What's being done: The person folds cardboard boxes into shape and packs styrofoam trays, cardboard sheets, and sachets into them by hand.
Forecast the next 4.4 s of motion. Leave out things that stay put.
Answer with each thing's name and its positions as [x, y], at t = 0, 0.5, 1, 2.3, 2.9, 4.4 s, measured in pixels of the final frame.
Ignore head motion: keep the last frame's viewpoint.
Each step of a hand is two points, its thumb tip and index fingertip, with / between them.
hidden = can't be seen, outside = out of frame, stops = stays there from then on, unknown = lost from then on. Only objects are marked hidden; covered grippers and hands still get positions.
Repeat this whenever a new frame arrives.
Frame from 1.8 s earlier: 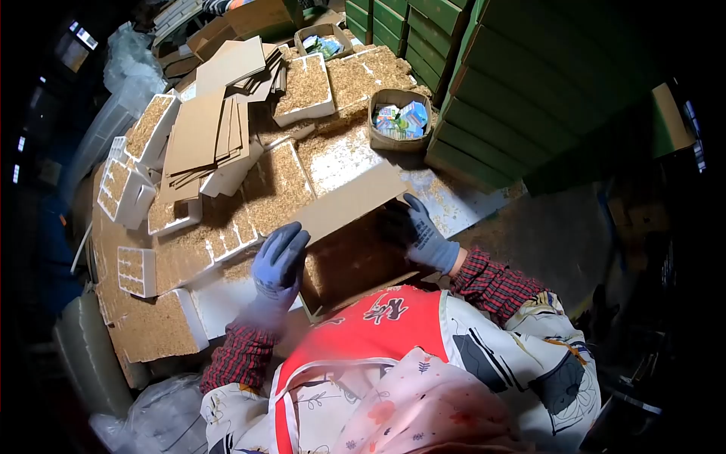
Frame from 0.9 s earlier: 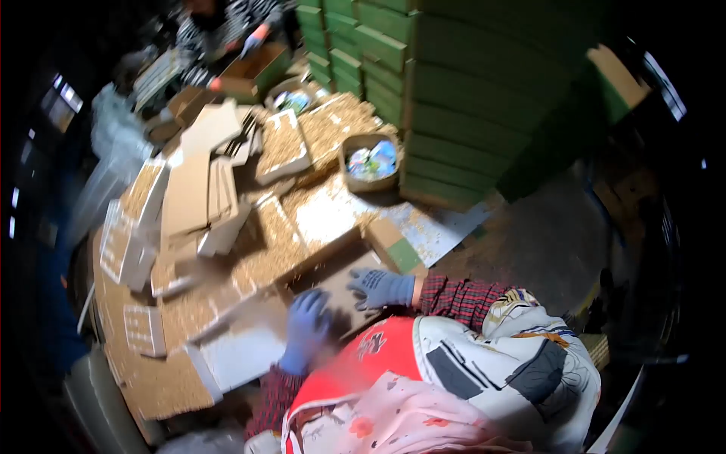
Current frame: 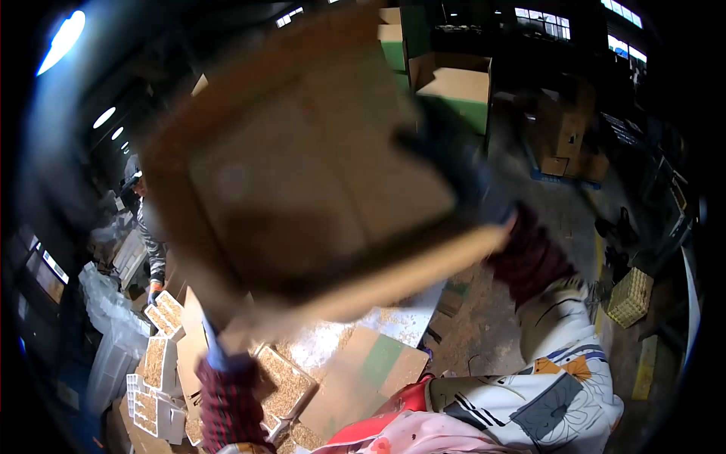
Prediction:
green and brown cardboard box: [323, 170] [296, 39] [275, 57] hidden hidden hidden
green and brown cardboard box: [363, 380] [363, 380] [363, 380] [345, 394] [300, 415] [294, 415]
left hand: [240, 285]/[218, 259] [279, 114]/[262, 105] [340, 237]/[332, 226] [345, 430]/[320, 443] [323, 440]/[318, 417] [259, 419]/[265, 408]
right hand: [408, 155]/[403, 109] [370, 23]/[368, 25] [425, 216]/[434, 198] [372, 350]/[375, 331] [315, 352]/[323, 324] [315, 370]/[302, 351]

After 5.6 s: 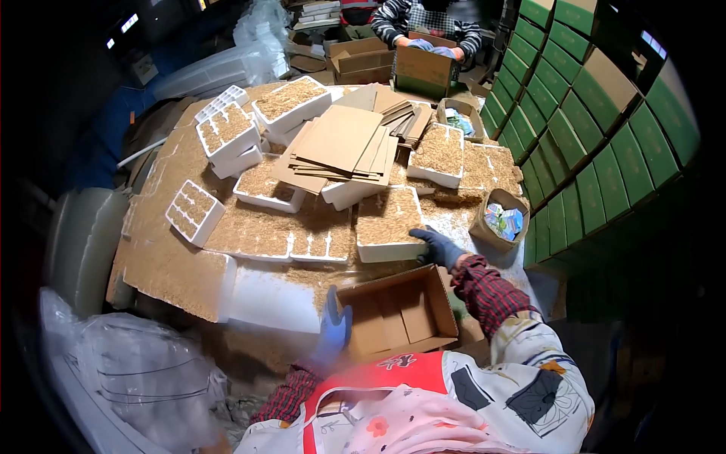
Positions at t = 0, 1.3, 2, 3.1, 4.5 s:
styrofoam tray with sawdust: [389, 224] [385, 316] [401, 319] stops
brown cardboard sheet: [338, 137] [340, 134] [299, 113] [373, 236] [356, 261]
small basket of sachets: [501, 219] [501, 219] [486, 226] [426, 228] [421, 226]
left hand: [350, 307]/[331, 287] [368, 182]/[344, 153] [307, 158]/[303, 141] [347, 288]/[348, 273] [326, 315]/[325, 299]
right hand: [414, 235]/[412, 236] [431, 292]/[434, 290] [458, 236]/[457, 233] [453, 227]/[455, 201] [440, 227]/[439, 221]

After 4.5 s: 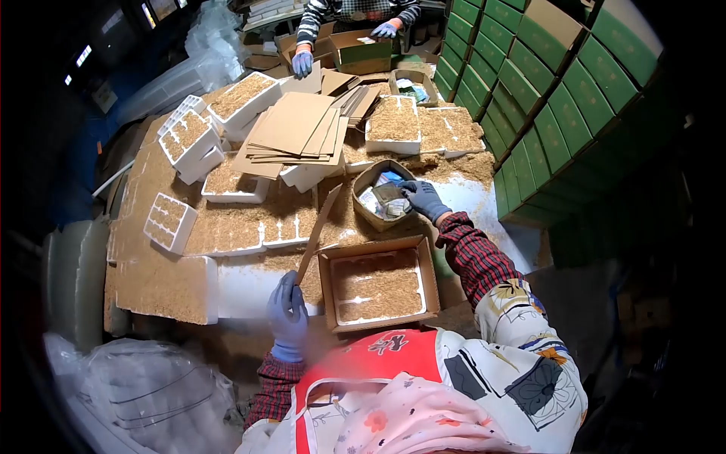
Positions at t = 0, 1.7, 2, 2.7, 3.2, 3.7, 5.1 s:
green and brown cardboard box: [378, 284] [459, 267] [500, 241] [499, 233] stops
brown cardboard sheet: [318, 233] [466, 275] [501, 239] stops
green and brown cardboard box: hidden [387, 287] [400, 274] [384, 278] [378, 264] [385, 255] [396, 266]
left hand: [296, 289]/[292, 273] [386, 276]/[389, 264] [377, 331]/[376, 295] [358, 315]/[339, 290] [279, 269]/[309, 271] [290, 282]/[297, 281] [356, 281]/[357, 259]
right hand: [401, 190]/[400, 185] [488, 281]/[485, 274] [514, 271]/[513, 271] [437, 264]/[456, 253] [453, 228]/[458, 218] [468, 213]/[471, 202] [446, 254]/[454, 228]

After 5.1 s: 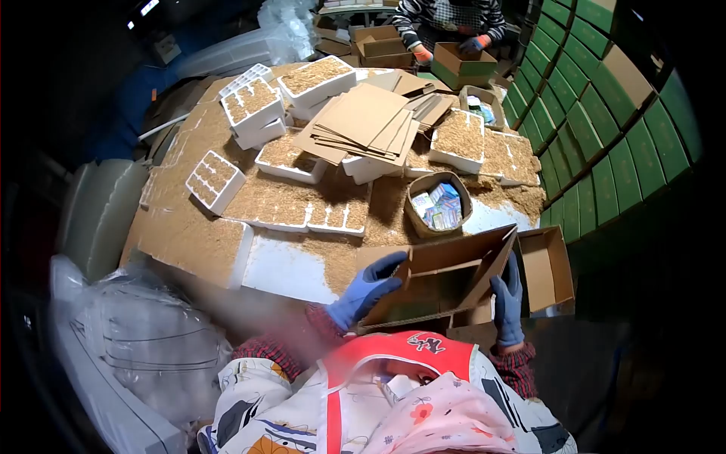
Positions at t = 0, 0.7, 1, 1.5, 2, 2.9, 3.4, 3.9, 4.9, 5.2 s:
green and brown cardboard box: [440, 278] [421, 268] [407, 256] [405, 277] [416, 286] [413, 285] [451, 281] [468, 281] [417, 275] [417, 275]
styrofoam tray with sawdust: [292, 158] [292, 158] [292, 158] [292, 158] [286, 152] [283, 198] [376, 275] [418, 281] [423, 276] [423, 276]
left hand: [398, 284]/[404, 263] [414, 272]/[423, 274] [363, 299]/[379, 263] [357, 240]/[370, 244] [321, 178]/[308, 168] [273, 222]/[286, 219] [320, 282]/[329, 272] [391, 279]/[382, 264] [249, 248]/[239, 241] [185, 212]/[177, 212]
right hand: [488, 279]/[500, 255] [455, 297]/[473, 268] [469, 277]/[468, 258] [452, 255]/[456, 241] [457, 264]/[466, 259] [457, 260]/[466, 254] [452, 242]/[455, 242] [458, 246]/[455, 244] outside [392, 453]/[339, 450]

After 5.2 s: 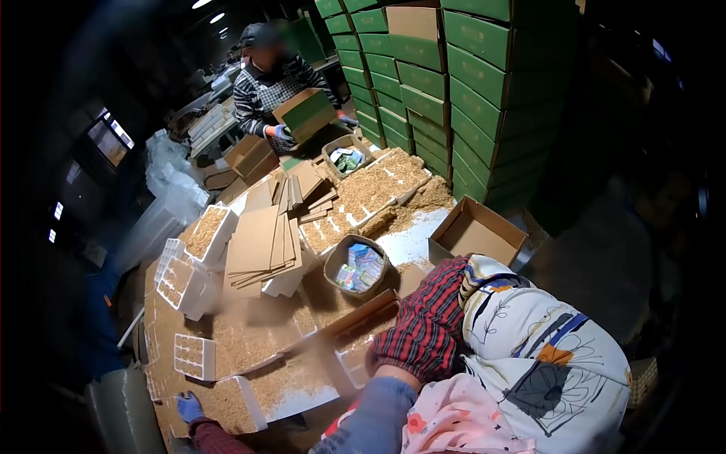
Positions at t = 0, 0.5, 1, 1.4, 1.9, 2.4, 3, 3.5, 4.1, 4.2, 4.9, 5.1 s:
green and brown cardboard box: [361, 338] [361, 338] [361, 338] [361, 338] [361, 338] [361, 338] [366, 340] [380, 341] [511, 260] [529, 249] [481, 232] [481, 232]
brown cardboard sheet: hidden hidden hidden [256, 276] [256, 265] [282, 264] [363, 344] [381, 345] [504, 259] [522, 244] [477, 232] [481, 233]
small printed sachet: hidden hidden hidden hidden [354, 245] [359, 327] hidden hidden hidden hidden hidden hidden
green and brown cardboard box: hidden hidden hidden hidden hidden hidden hidden hidden [425, 320] [425, 320] [392, 321] [389, 327]
left hand: [186, 391]/[180, 394] [101, 361]/[104, 359] [280, 323]/[275, 314] [295, 287]/[284, 265] [270, 252]/[267, 239] [288, 296]/[288, 283] [390, 365]/[385, 358] [347, 367]/[340, 354] [413, 258]/[402, 235] [422, 251]/[414, 226] [395, 375]/[373, 353] [394, 391]/[378, 365]
right hand: outside [340, 437]/[327, 437] [356, 262]/[349, 262] [363, 247]/[351, 243] [362, 246]/[358, 238] [386, 328]/[377, 315] [383, 347]/[379, 338] [391, 328]/[407, 306] [545, 271]/[553, 257] [562, 268]/[571, 255] [517, 268]/[507, 266] [471, 312]/[468, 314]

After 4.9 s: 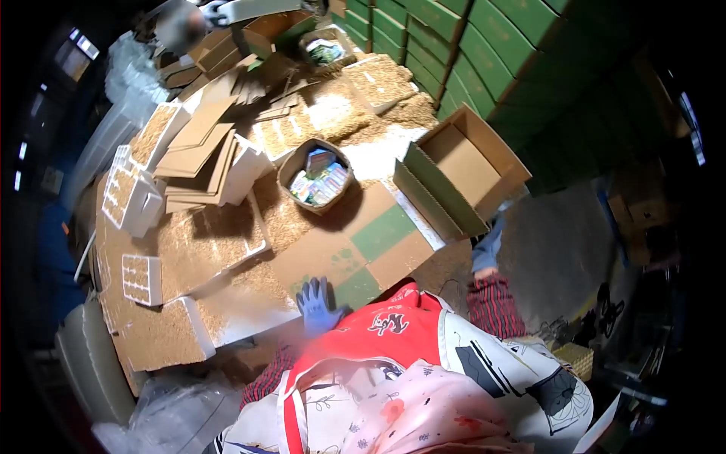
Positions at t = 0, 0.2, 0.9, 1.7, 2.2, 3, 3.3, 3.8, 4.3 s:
green and brown cardboard box: [352, 250] [346, 254] [323, 271] [337, 284] [327, 280] [304, 277] [297, 296] [301, 310] [306, 275]
left hand: [346, 305]/[324, 277] [344, 322]/[329, 292] [282, 284]/[276, 268] [314, 298]/[318, 278] [315, 299]/[316, 267] [333, 264]/[339, 250] [294, 330]/[299, 310] [251, 291]/[253, 278] [272, 288]/[259, 277]
right hand: [494, 217]/[483, 211] [435, 249]/[431, 250] [416, 234]/[417, 233] [372, 221]/[386, 192] [360, 211]/[366, 193] [372, 287]/[370, 238] [363, 253]/[368, 229] [318, 250]/[327, 227] [305, 136]/[315, 132]

